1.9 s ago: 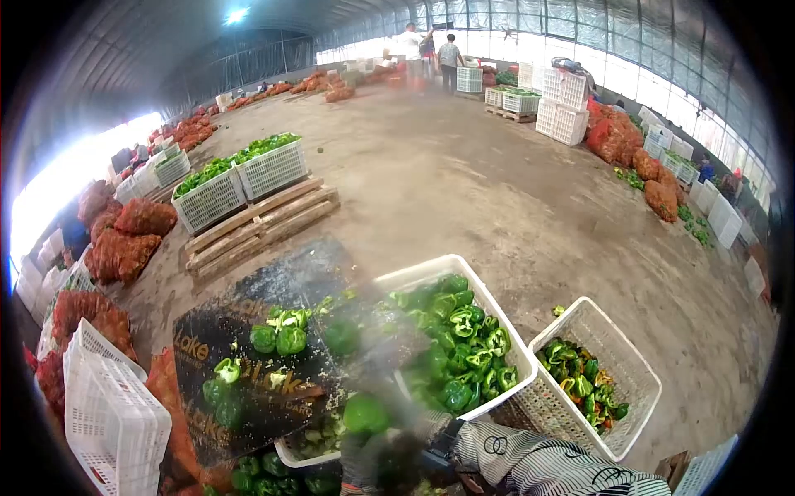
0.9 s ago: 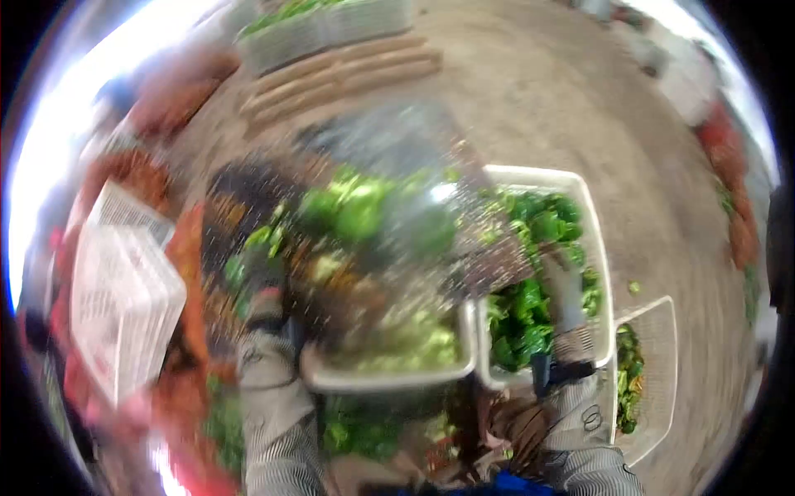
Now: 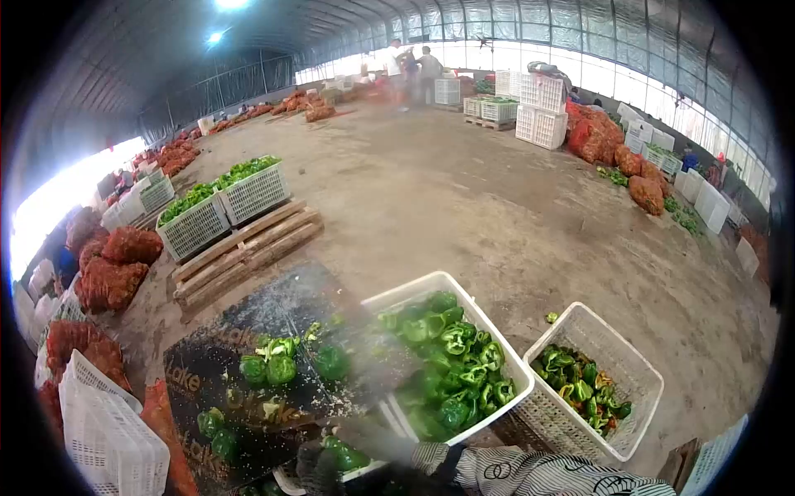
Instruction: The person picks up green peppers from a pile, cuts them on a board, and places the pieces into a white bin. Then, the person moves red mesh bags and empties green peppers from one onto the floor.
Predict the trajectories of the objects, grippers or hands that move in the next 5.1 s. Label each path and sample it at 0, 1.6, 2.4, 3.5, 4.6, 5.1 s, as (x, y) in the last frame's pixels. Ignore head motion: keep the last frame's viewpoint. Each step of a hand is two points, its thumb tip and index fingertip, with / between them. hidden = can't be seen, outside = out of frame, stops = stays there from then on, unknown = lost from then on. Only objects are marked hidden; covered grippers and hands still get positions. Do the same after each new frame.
knife with wooden handle: hidden hidden (377, 399) (301, 453) (305, 416) (305, 440)
green pepper half with pale core: (347, 454) (353, 426) hidden hidden hidden hidden
green bell pepper: (225, 444) (225, 444) (241, 436) (267, 447) (270, 395) (270, 395)
green bell pepper: (210, 423) (210, 423) (210, 423) (210, 423) (212, 413) (285, 435)
left hand: (329, 454)/(324, 444) (360, 455)/(350, 442) (252, 442)/(225, 428) (265, 459)/(254, 449) (222, 406)/(197, 399) (269, 435)/(255, 426)
right hand: (334, 430)/(327, 416) (353, 401)/(353, 387) (367, 400)/(364, 390) (302, 464)/(297, 443) (315, 427)/(320, 412) (299, 446)/(304, 428)

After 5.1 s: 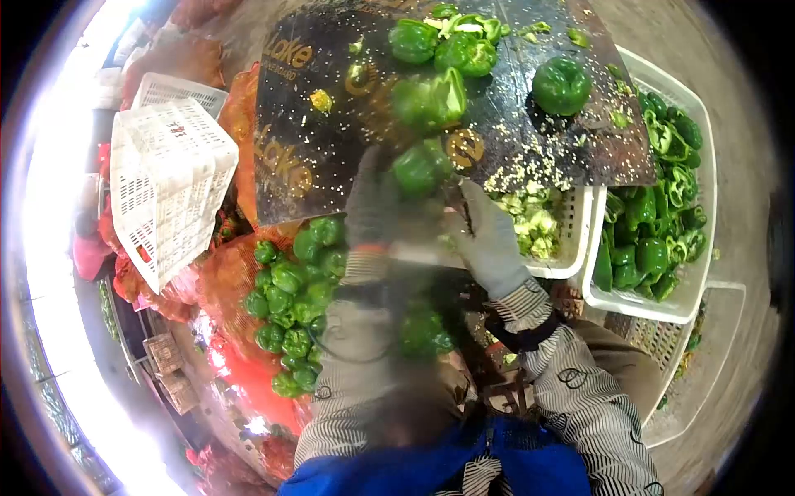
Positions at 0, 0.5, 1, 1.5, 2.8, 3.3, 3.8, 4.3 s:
knife with wooden handle: (460, 198) (466, 220) (538, 193) (600, 170) hidden (576, 118) stops
green bell pepper: (421, 169) (425, 167) (435, 153) (406, 128) (366, 153) stops
dark green bell pepper: (560, 87) (560, 87) (560, 87) (560, 87) (580, 78) (540, 101) (502, 115) (502, 115)
hollow green pepper half: hidden hidden hidden hidden hidden hidden (479, 162) (458, 316)
left hand: (399, 166)/(379, 142) (438, 182)/(407, 160) (421, 191)/(397, 168) (412, 91)/(391, 75) (598, 88)/(574, 40) (555, 109)/(524, 63) (473, 148)/(458, 124) (412, 216)/(444, 195)
right hand: (448, 209)/(469, 176) (463, 243)/(475, 194) (470, 236)/(470, 194) (593, 213)/(606, 191) (600, 138)/(599, 112) (619, 218)/(626, 192) (538, 178)/(509, 138) (515, 331)/(458, 316)

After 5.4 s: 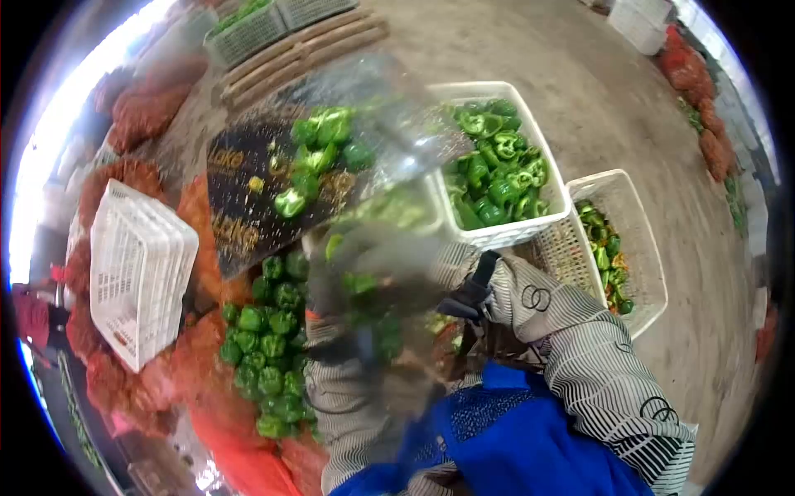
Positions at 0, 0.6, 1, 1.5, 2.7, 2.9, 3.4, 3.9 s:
green bell pepper: (289, 202) (289, 202) (289, 202) (289, 202) (293, 200) (290, 207) (369, 225) (349, 273)
hollow green pepper half: (338, 248) (335, 222) (368, 196) (361, 204) (469, 190) hidden hidden hidden
left hand: (354, 245)/(352, 224) (317, 212)/(318, 184) (366, 188)/(364, 170) (344, 192)/(336, 170) (316, 190)/(294, 178) (299, 204)/(278, 185) (380, 232)/(343, 178) (342, 264)/(311, 231)
right hand: (355, 273)/(338, 258) (368, 203)/(358, 181) (374, 204)/(364, 197) (389, 196)/(379, 190) (469, 211)/(463, 186) (461, 207)/(456, 194) (382, 196)/(366, 186) (384, 300)/(365, 269)

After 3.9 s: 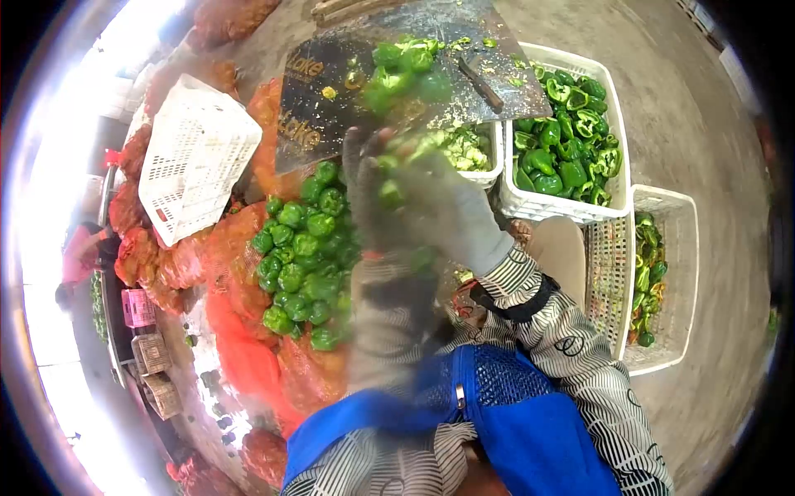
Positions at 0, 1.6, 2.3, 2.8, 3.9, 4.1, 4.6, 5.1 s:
green bell pepper: (391, 184) (513, 150) hidden hidden hidden hidden hidden hidden
dark green bell pepper: (434, 87) (434, 87) (436, 89) (413, 107) (406, 127) (405, 132) (425, 125) (496, 119)
left hand: (377, 157)/(360, 125) (477, 128)/(470, 107) (442, 92)/(425, 80) (391, 100)/(405, 85) (386, 118)/(406, 105) (389, 119)/(407, 109) (442, 115)/(423, 101) (485, 91)/(477, 78)
right hand: (409, 206)/(399, 170) (516, 155)/(519, 126) (561, 181)/(553, 166) (420, 125)/(414, 103) (415, 141)/(413, 131) (422, 133)/(414, 117) (436, 132)/(435, 128) (502, 131)/(506, 111)

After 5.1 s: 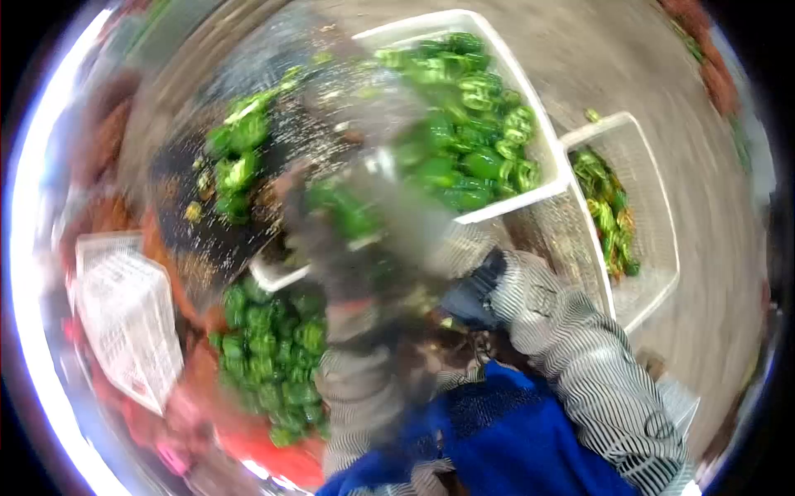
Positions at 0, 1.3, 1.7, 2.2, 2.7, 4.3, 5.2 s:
green bell pepper: (236, 172) (236, 172) (236, 172) (236, 172) (236, 172) (236, 172) (248, 197)
dark green pepper half: (232, 206) (290, 248) (292, 264) (306, 262) (295, 269) (427, 175) (411, 179)
left hand: (303, 197)/(288, 173) (242, 269)/(234, 240) (226, 284)/(242, 249) (240, 271)/(260, 242) (242, 286)/(257, 252) (403, 173)/(388, 144) (272, 224)/(258, 207)
right hand: (361, 214)/(354, 178) (274, 279)/(254, 245) (288, 294)/(266, 265) (295, 301)/(288, 280) (273, 308)/(271, 299) (426, 174)/(419, 147) (417, 181)/(410, 161)

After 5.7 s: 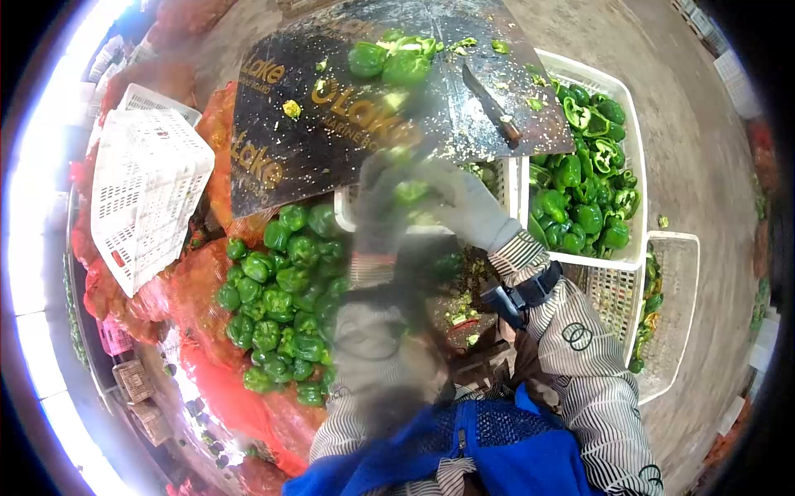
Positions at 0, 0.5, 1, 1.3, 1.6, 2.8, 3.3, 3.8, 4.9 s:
green bell pepper: (407, 184) (412, 162) (421, 183) (448, 187) (450, 188) (460, 190) (449, 202) (440, 215) (438, 222)
left hand: (418, 184)/(416, 167) (418, 155)/(410, 124) (421, 168)/(424, 148) (437, 169)/(439, 143) (442, 187)/(427, 178) (480, 215)/(468, 154) (465, 210)/(466, 177) (449, 196)/(441, 173) (435, 184)/(437, 159)
right hand: (433, 198)/(413, 168) (435, 188)/(426, 166) (449, 194)/(448, 174) (482, 194)/(478, 152) (591, 180)/(596, 160) (468, 205)/(454, 184) (449, 239)/(454, 200) (444, 236)/(443, 196) (440, 227)/(430, 216)

